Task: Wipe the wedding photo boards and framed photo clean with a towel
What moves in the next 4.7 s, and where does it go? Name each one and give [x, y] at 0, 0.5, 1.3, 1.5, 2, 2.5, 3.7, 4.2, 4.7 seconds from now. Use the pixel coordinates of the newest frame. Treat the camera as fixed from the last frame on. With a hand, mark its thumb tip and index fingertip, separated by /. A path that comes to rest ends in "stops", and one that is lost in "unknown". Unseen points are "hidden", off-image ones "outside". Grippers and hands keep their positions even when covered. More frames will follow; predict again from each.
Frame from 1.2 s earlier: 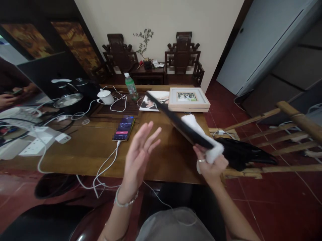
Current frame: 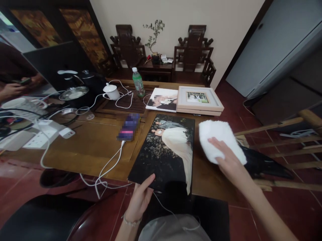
white towel: [220, 141] [209, 159] stops
dark wedding photo board: [166, 151] [155, 140] [154, 135] [153, 132] [155, 115] [158, 111] [160, 111] stops
white wedding photo board: [163, 100] [163, 100] [162, 97] [160, 93] [160, 93] [160, 96] [162, 98] stops
left hand: [153, 175]/[146, 162] [146, 161]/[139, 151] [144, 151]/[138, 144] [144, 146]/[139, 140] [154, 129]/[149, 125] [160, 113]/[156, 111] [162, 108]/[162, 109] [162, 107]/[160, 112] unknown
right hand: [214, 160]/[217, 167] [182, 124]/[178, 124] [164, 105]/[163, 101] [164, 100]/[163, 97] [169, 97]/[162, 95] [166, 104]/[159, 99] [217, 103]/[220, 99] [216, 108]/[214, 108] [214, 106]/[216, 107]

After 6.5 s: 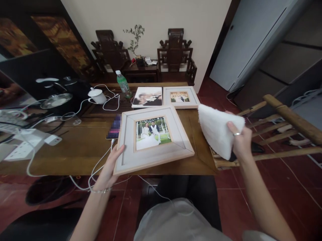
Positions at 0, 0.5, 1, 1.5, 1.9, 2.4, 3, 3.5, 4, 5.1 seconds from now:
white towel: [219, 131] [231, 135] [191, 132] [190, 129] [165, 112] [189, 113] [197, 129] [198, 133] [191, 121] [186, 115]
framed green garden wedding photo: [152, 134] [167, 134] [168, 132] [169, 131] [169, 134] [170, 131] stops
left hand: [127, 146]/[128, 142] [147, 140]/[144, 140] [151, 137]/[149, 135] [150, 139]/[159, 132] [149, 137]/[157, 130] [149, 138]/[157, 131] [149, 138]/[157, 131] [149, 136]/[157, 130] [154, 135]/[156, 128] [154, 136]/[156, 128]
right hand: [225, 124]/[224, 118] [228, 123]/[240, 130] [195, 143]/[185, 143] [193, 143]/[181, 138] [162, 122]/[155, 122] [184, 119]/[179, 121] [197, 141]/[185, 137] [198, 147]/[185, 142] [188, 131]/[179, 125] [183, 125]/[174, 119]

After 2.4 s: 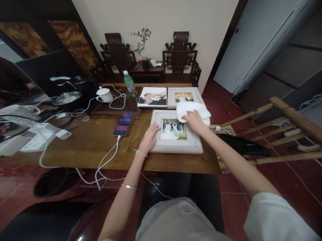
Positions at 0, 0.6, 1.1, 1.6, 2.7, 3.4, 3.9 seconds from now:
white towel: [193, 112] [201, 128] [202, 133] [195, 120] [191, 114] [189, 130] [189, 126]
right hand: [189, 118]/[183, 120] [201, 140]/[189, 136] [202, 146]/[189, 141] [192, 130]/[184, 124] [187, 124]/[178, 118] [193, 142]/[177, 140] [191, 137]/[178, 136]

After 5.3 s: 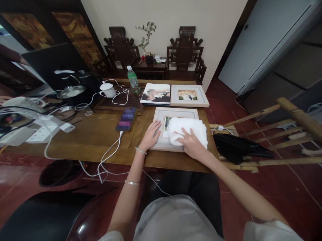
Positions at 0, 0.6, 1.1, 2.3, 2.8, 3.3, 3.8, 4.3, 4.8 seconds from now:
white towel: [188, 132] [189, 130] [175, 121] [177, 137] [208, 140] [187, 138] [204, 123] [205, 138] [193, 110]
left hand: [161, 131]/[163, 124] [161, 131]/[164, 123] [158, 127]/[159, 118] [156, 130]/[163, 123] [156, 132]/[165, 126] [160, 129]/[163, 122] stops
right hand: [189, 145]/[175, 141] [188, 143]/[175, 140] [168, 130]/[161, 128] [166, 147]/[162, 147] [202, 151]/[192, 150] [181, 148]/[173, 149] [202, 132]/[192, 128] [201, 151]/[189, 146] [193, 120]/[182, 115]

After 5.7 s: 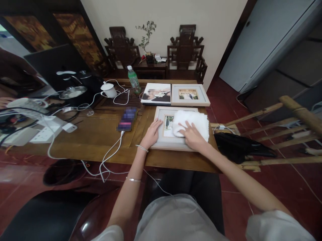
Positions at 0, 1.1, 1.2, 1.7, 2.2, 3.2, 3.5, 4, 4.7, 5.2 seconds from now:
white towel: [191, 125] [193, 111] [193, 112] [183, 138] [189, 114] [179, 109] [204, 110] [209, 140] [198, 124] [191, 129]
right hand: [189, 137]/[178, 132] [189, 121]/[181, 115] [189, 123]/[179, 118] [184, 151]/[169, 150] [185, 124]/[176, 120] [173, 115]/[168, 115] [197, 116]/[191, 112] [203, 151]/[190, 148] [193, 135]/[185, 132] [189, 140]/[177, 137]

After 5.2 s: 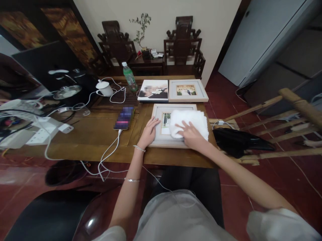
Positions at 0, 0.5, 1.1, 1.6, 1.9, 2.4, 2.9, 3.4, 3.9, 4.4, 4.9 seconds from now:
white towel: [189, 125] [192, 114] [190, 118] [191, 122] [186, 135] [191, 105] [186, 131] [189, 106] [180, 138] [183, 109] [172, 131]
left hand: [155, 127]/[162, 121] [155, 127]/[162, 121] [155, 127]/[161, 121] [155, 128]/[161, 121] [155, 128]/[162, 121] [155, 127]/[161, 121] [155, 127]/[162, 121] [156, 128]/[162, 121] [156, 126]/[162, 121] [156, 126]/[162, 121] [154, 123]/[158, 116]
right hand: [187, 137]/[176, 134] [188, 126]/[180, 123] [189, 129]/[178, 125] [187, 133]/[179, 130] [185, 149]/[172, 146] [185, 115]/[179, 111] [182, 145]/[172, 141] [181, 116]/[175, 112] [178, 153]/[167, 151] [180, 120]/[171, 116] [168, 144]/[159, 143]

